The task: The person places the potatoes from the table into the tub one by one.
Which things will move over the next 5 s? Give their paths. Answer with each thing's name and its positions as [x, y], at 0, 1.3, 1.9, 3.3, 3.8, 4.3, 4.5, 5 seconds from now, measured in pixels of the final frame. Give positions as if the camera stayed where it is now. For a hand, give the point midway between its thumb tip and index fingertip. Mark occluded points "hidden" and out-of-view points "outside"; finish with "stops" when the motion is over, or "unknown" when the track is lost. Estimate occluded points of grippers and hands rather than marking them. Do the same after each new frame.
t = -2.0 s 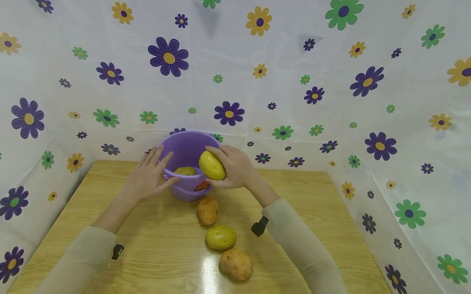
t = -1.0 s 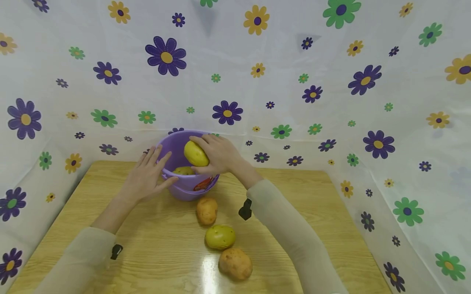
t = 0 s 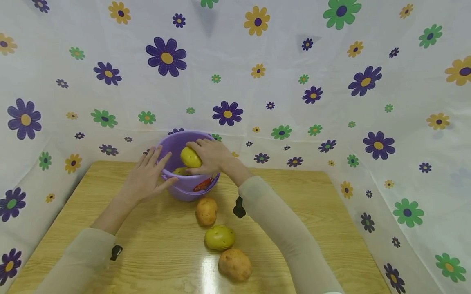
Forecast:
yellow-green potato: [191, 158] [198, 165] stops
right hand: [190, 157] [190, 157] [196, 159] [211, 192] [216, 214] [220, 236] [221, 243] [224, 256]

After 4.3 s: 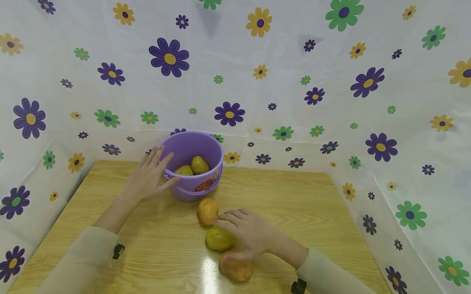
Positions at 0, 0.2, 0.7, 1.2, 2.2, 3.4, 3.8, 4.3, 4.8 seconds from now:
large brown potato: [236, 266] [236, 266] [236, 266] [236, 266] [236, 268] [233, 244] [230, 229] [231, 217] [231, 208]
right hand: [221, 236] [222, 243] [225, 256] [228, 268] [233, 269] [228, 245] [226, 230] [227, 217] [228, 207]

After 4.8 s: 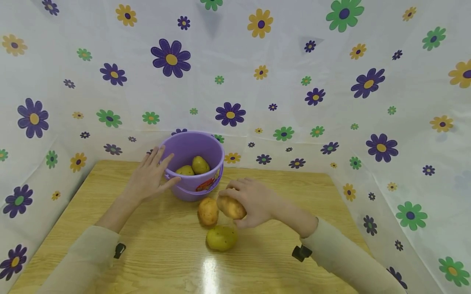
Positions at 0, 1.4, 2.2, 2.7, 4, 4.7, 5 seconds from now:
large brown potato: [232, 207] [220, 171] [208, 160] [200, 155] [185, 170] stops
right hand: [229, 207] [219, 172] [207, 160] [201, 155] [195, 154] [204, 161] [206, 167]

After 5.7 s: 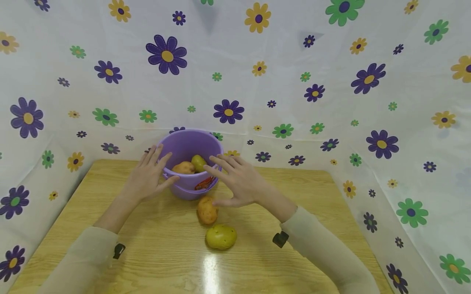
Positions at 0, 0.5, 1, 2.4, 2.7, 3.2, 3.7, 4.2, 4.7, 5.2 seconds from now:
right hand: [211, 185] [216, 201] [219, 216] [217, 235] [216, 234] [216, 237] [217, 238] [218, 240] [218, 239] [215, 234]

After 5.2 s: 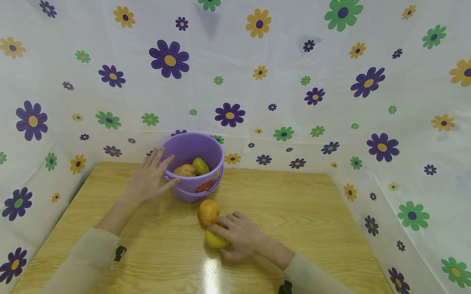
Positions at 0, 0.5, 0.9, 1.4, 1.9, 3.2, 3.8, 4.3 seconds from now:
yellow-green potato with dark spots: [217, 238] [215, 227] [212, 219] [210, 211] [208, 202] [203, 178] [200, 168] [199, 161]
right hand: [216, 236] [213, 226] [212, 218] [208, 210] [206, 202] [202, 179] [199, 169] [198, 162]

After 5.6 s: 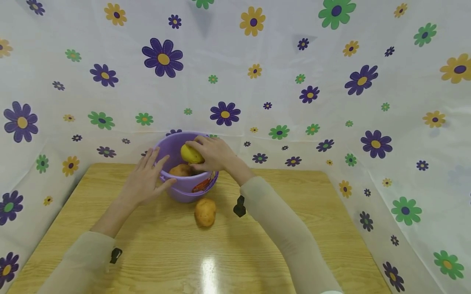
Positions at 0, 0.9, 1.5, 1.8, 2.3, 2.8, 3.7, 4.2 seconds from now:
yellow-green potato with dark spots: [192, 154] [194, 167] stops
right hand: [192, 155] [196, 152] [200, 155] [200, 159] [204, 167] [205, 177] [209, 190] [210, 203]

